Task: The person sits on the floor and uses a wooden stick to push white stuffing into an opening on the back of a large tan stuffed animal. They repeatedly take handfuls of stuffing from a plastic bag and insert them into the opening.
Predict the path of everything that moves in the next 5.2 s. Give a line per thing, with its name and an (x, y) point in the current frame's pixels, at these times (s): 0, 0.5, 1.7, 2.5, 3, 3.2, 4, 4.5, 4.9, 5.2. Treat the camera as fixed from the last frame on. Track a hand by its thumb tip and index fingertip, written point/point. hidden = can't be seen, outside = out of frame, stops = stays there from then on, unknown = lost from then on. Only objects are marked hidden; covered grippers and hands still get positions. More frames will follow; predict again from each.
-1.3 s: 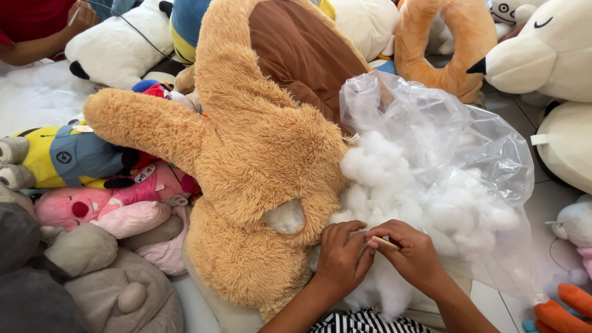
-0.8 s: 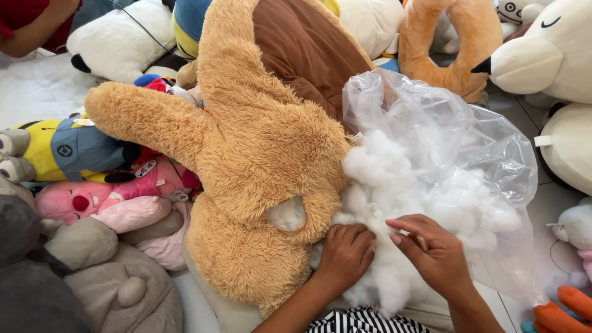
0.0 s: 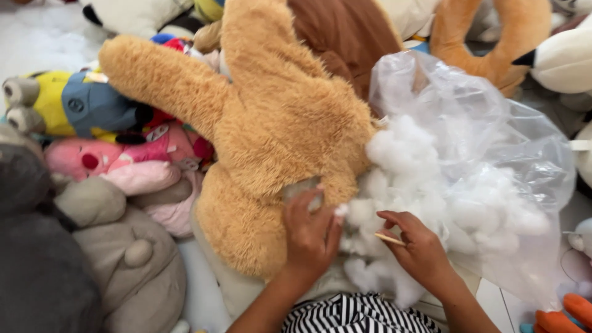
wooden stick: (392, 240) hidden (344, 219) (337, 223) (334, 208) (346, 206) (358, 215) (338, 209) (346, 219) (417, 207)
left hand: (337, 217)/(336, 207) (301, 194)/(290, 188) (303, 199)/(298, 193) (309, 200)/(301, 191) (306, 200)/(301, 188) (308, 202)/(302, 191) (317, 204)/(304, 193) (317, 202)/(301, 194) (324, 204)/(308, 192) (325, 206)/(310, 193)
right hand: (381, 237)/(379, 216) (417, 216)/(408, 219) (322, 217)/(325, 214) (323, 226)/(321, 217) (313, 198)/(314, 200) (327, 200)/(325, 199) (342, 208)/(339, 212) (320, 201)/(319, 208) (319, 205)/(322, 208) (413, 204)/(388, 211)

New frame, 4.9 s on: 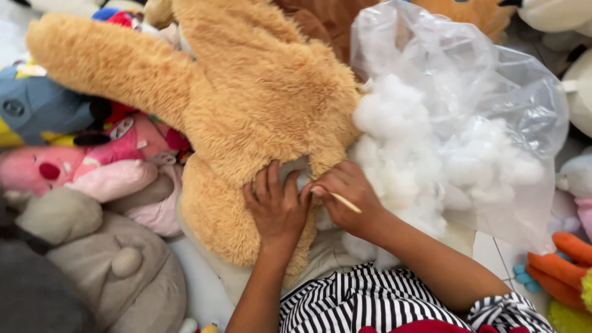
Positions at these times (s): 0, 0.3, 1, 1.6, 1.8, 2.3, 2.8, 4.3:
wooden stick: (340, 199) (416, 178) (423, 168) (429, 181) (412, 182) (386, 172) (386, 148) (444, 167)
clump of white stuffing: (355, 208) (355, 208) (355, 208) (351, 208) (341, 209) (345, 198) (348, 168) (362, 150)
left hand: (314, 185)/(296, 174) (316, 188)/(298, 175) (415, 218)/(397, 175) (381, 229)/(359, 194) (363, 233)/(329, 204) (379, 220)/(359, 180) (376, 186)/(367, 147) (402, 223)/(399, 175)
right hand: (310, 189)/(313, 191) (412, 177)/(384, 186) (417, 187)/(425, 161) (424, 188)/(425, 177) (398, 199)/(409, 165) (380, 180)/(378, 163) (393, 156)/(390, 145) (427, 165)/(423, 153)

